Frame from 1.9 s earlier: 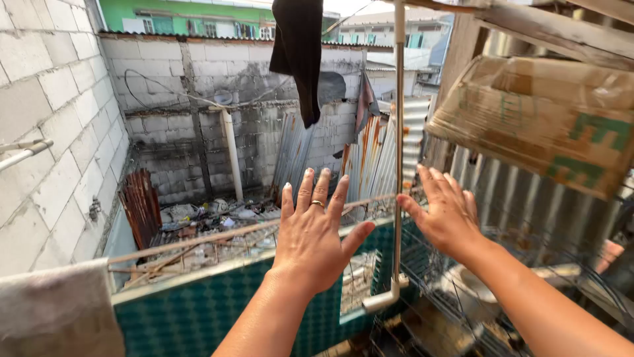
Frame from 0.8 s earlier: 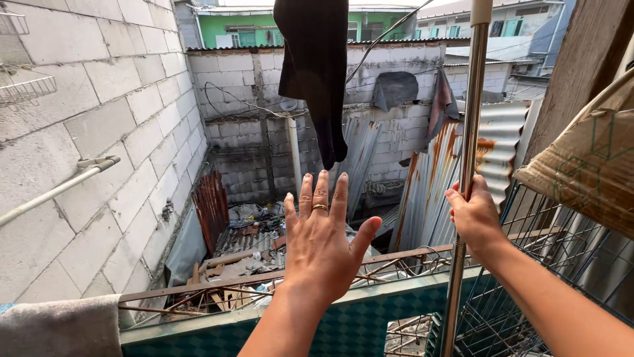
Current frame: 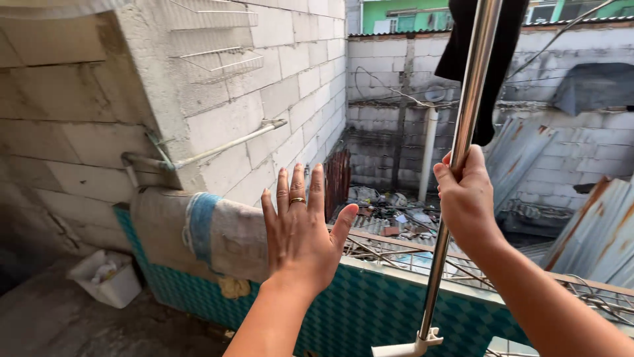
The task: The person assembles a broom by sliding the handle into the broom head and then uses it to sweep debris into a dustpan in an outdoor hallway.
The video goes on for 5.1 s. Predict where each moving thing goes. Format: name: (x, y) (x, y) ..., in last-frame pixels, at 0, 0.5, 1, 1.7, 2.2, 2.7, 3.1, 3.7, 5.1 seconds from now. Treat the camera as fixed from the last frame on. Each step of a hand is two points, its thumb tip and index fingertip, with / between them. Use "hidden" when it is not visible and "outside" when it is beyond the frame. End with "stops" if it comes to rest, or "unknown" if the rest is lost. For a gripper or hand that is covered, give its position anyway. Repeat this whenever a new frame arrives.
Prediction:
white long-handled dustpan: (474, 84) (242, 178) (48, 303) outside hidden hidden hidden hidden hidden
left hand: (355, 204)/(314, 163) (208, 267)/(151, 227) outside outside unknown
right hand: (438, 164)/(446, 167) (312, 263)/(318, 262) (119, 300)/(115, 279) outside unknown

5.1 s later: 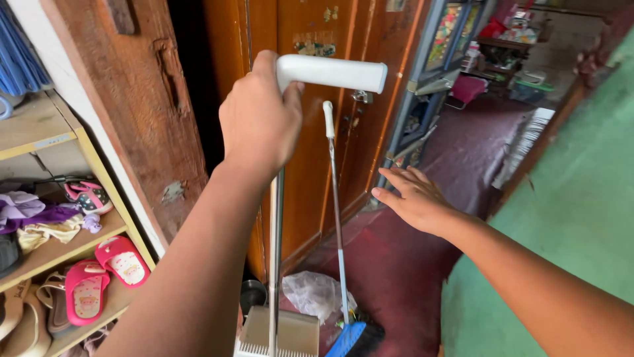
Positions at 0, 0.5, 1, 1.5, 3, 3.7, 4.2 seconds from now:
white long-handled dustpan: (275, 233) (278, 205) (246, 57) (273, 134) (451, 106) (461, 122) (458, 158)
broom with blue head: (339, 238) (339, 238) (339, 238) (339, 238) (293, 199) (295, 192) (298, 194)
left hand: (296, 83)/(276, 73) (297, 66)/(279, 66) (257, 40)/(244, 45) (195, 31)/(170, 27) (397, 127)/(402, 130) (434, 144)/(437, 142) (446, 185)/(437, 181)
right hand: (375, 193)/(383, 168) (337, 151)/(341, 138) (288, 141)/(271, 132) (264, 154)/(222, 139) (309, 151)/(279, 170) (318, 127)/(316, 140) (319, 131)/(318, 143)

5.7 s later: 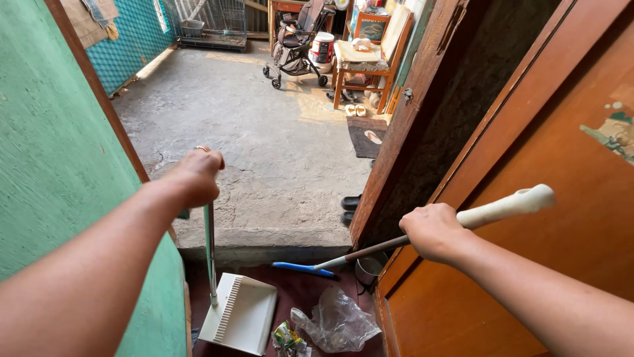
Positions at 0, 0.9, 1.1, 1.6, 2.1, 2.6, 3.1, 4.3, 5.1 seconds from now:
white long-handled dustpan: (210, 248) (185, 260) (189, 275) (246, 353) stops
broom with blue head: (381, 247) (398, 239) (400, 231) (455, 230) (463, 217) (532, 216) (547, 293) (407, 334) (393, 316)
crumpled clear plastic bag: (339, 321) (339, 321) (339, 321) (339, 321) (339, 321) (339, 321) (339, 321) (293, 338) (280, 344)
left hand: (198, 182)/(218, 169) (176, 181)/(185, 172) (192, 185)/(197, 181) (454, 264)/(443, 219) (432, 231)/(429, 224) (505, 229)/(490, 219) (516, 296)/(502, 290) (379, 327)/(388, 325) (368, 309)/(375, 305)
right hand: (420, 234)/(417, 238) (437, 223)/(431, 228) (442, 212)/(435, 219) (482, 217)/(483, 217) (606, 146)/(619, 154) outside outside (527, 279)/(522, 323) (509, 259)/(504, 307)

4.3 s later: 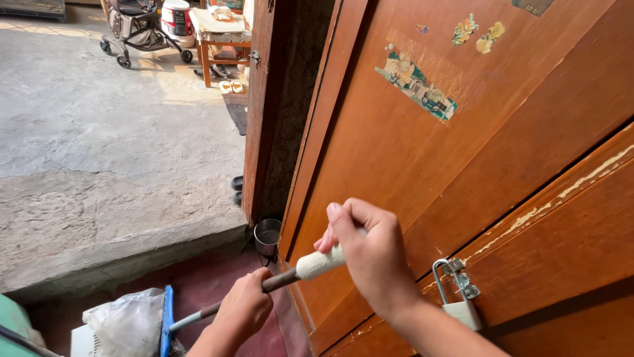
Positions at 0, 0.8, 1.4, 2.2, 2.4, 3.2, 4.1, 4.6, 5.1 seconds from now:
broom with blue head: (272, 284) (260, 271) (265, 264) (272, 241) (257, 257) (266, 277) (260, 258) (304, 207) (316, 239)
crumpled clear plastic bag: (127, 322) (95, 330) (75, 337) (81, 320) (110, 309) (121, 314) stops
left hand: (261, 289)/(271, 285) (247, 277)/(255, 271) (255, 265)/(255, 264) (270, 243)/(264, 243) (255, 257)/(252, 252) (267, 279)/(261, 271) (264, 253)/(265, 249) (324, 205)/(297, 196) (315, 214)/(289, 173)
right hand: (332, 204)/(333, 239) (308, 189)/(311, 229) (308, 175)/(316, 212) (298, 143)/(312, 183) (291, 180)/(303, 212) (263, 199)/(284, 231) (273, 185)/(286, 215) (333, 156)/(337, 146) (380, 162)/(374, 169)

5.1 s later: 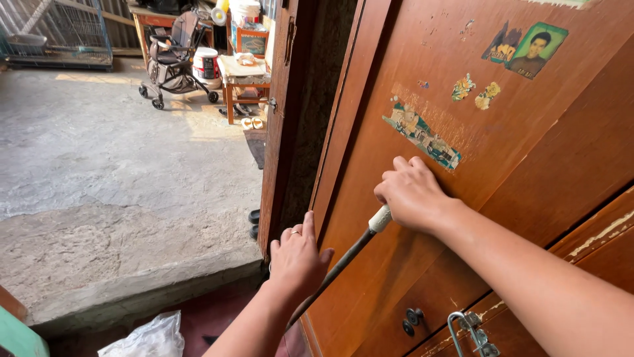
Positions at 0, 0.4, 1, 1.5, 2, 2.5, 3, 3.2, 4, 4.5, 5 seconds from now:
broom with blue head: (332, 275) (322, 283) (318, 292) (318, 292) (318, 292) hidden hidden hidden hidden hidden hidden
crumpled clear plastic bag: (147, 339) (147, 339) (147, 339) (147, 339) (147, 339) (133, 299) (182, 270) (189, 268) (148, 202) (124, 169) (39, 109)
green and yellow wrapper scraps: outside outside outside outside outside (155, 347) (170, 302) (175, 287) (192, 235) (161, 196) hidden
left hand: (331, 252)/(306, 210) (301, 237)/(272, 200) (183, 256)/(138, 226) outside outside outside outside outside (82, 229)/(48, 208) (89, 148)/(88, 143) (81, 83)/(73, 81)
right hand: (395, 200)/(389, 206) (382, 211)/(371, 200) (279, 229)/(269, 195) (198, 238)/(196, 203) (173, 240)/(169, 206) (102, 233)/(94, 195) outside outside (28, 161)/(17, 151) (27, 101)/(15, 92) (50, 34)/(46, 31)

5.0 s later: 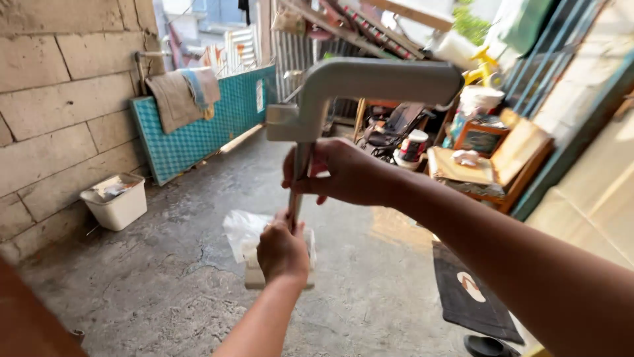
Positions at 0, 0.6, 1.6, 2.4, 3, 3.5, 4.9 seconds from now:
white long-handled dustpan: (295, 203) (282, 109) (211, 82) (179, 85) (159, 98) (149, 110) (163, 108)
crumpled clear plastic bag: (246, 234) (212, 179) (140, 157) (109, 156) (105, 165) (113, 176) hidden
green and yellow wrapper scraps: hidden hidden (194, 120) hidden hidden hidden (156, 128)
left hand: (299, 225)/(292, 218) (281, 128)/(272, 129) (207, 99)/(201, 95) (177, 94)/(174, 91) (156, 109)/(155, 107) (148, 117)/(147, 119) (163, 99)/(163, 108)
right hand: (290, 188)/(288, 179) (289, 91)/(284, 83) (219, 57)/(217, 51) (189, 68)/(185, 68) (172, 75)/(168, 73) (161, 82)/(155, 81) (175, 96)/(171, 97)

